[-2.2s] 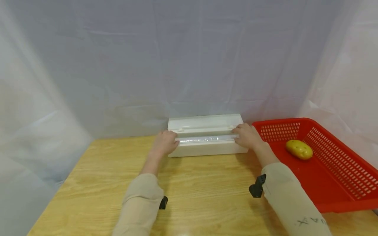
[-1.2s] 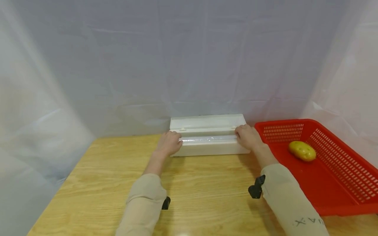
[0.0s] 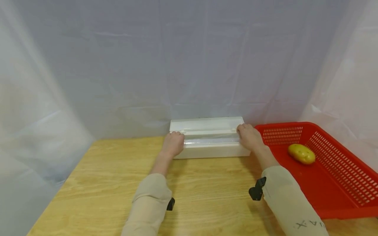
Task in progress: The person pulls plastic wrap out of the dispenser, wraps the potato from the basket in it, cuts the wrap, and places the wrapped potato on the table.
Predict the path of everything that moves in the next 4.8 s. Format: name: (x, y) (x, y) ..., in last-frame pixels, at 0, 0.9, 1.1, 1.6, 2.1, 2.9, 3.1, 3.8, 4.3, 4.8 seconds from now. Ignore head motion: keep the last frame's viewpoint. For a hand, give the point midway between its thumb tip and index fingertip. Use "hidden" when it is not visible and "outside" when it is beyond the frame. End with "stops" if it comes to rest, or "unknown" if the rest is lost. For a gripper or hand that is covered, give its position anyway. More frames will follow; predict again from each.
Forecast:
left hand: (176, 141) (173, 137) (172, 136) (171, 134) (170, 132) (171, 133) (171, 133) (171, 134) (170, 137) (169, 144)
right hand: (233, 132) (234, 132) (235, 132) (237, 130) (238, 129) (241, 129) (241, 130) (244, 133) (246, 135) (247, 144)

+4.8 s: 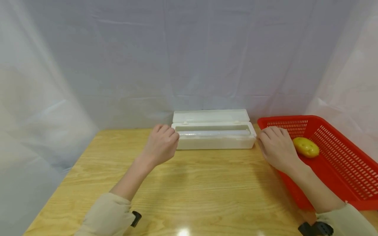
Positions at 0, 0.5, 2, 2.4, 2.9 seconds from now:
clear plastic wrap sheet: (217, 134) (216, 137) (218, 144) stops
left hand: (171, 138) (170, 144) (170, 156) (169, 156) (168, 153)
right hand: (250, 138) (252, 143) (260, 152) (262, 152) (268, 148)

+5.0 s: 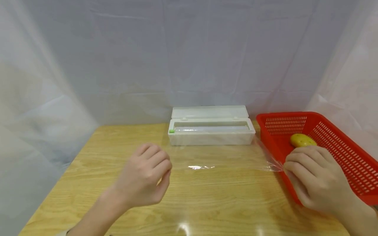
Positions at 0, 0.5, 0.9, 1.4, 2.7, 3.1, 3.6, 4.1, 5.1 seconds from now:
clear plastic wrap sheet: (220, 151) (218, 161) (216, 164) (214, 167) (214, 172) stops
left hand: (163, 167) (166, 177) (170, 180) (171, 189) (171, 207) (169, 212) (173, 205) (180, 196) (188, 172)
right hand: (278, 168) (266, 181) (257, 183) (247, 193) (247, 212) (249, 211) (246, 209) (240, 201) (242, 180)

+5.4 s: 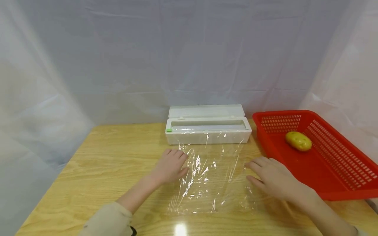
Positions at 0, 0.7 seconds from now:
left hand: (183, 161) (170, 138)
right hand: (239, 169) (250, 154)

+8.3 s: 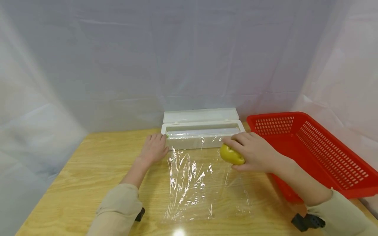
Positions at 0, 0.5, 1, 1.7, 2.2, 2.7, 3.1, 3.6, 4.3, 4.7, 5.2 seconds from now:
yellow potato: (233, 154) (220, 170) (210, 184) (204, 197) (204, 200) (205, 200) stops
left hand: (163, 140) (163, 140) (163, 139) (162, 137) (165, 141) (179, 153) (182, 169) (179, 188) (182, 211) (182, 212) (181, 202)
right hand: (222, 152) (210, 167) (200, 182) (194, 194) (194, 197) (196, 198) (209, 197) (224, 208) (226, 214) (226, 212) (229, 204)

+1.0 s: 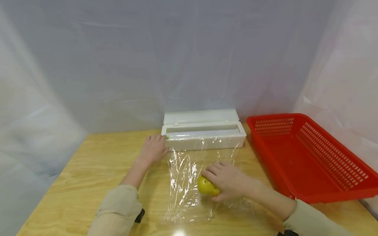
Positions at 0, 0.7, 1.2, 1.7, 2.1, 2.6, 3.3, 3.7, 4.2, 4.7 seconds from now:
yellow potato: (210, 186) (204, 198) (204, 201) (205, 201) stops
left hand: (164, 140) (162, 138) (166, 142) (179, 155) (182, 170) (179, 189) (182, 213) (182, 213) (181, 203) (180, 201)
right hand: (200, 183) (195, 195) (194, 199) (196, 199) (209, 198) (224, 210) (226, 216) (226, 214) (229, 205) (212, 203)

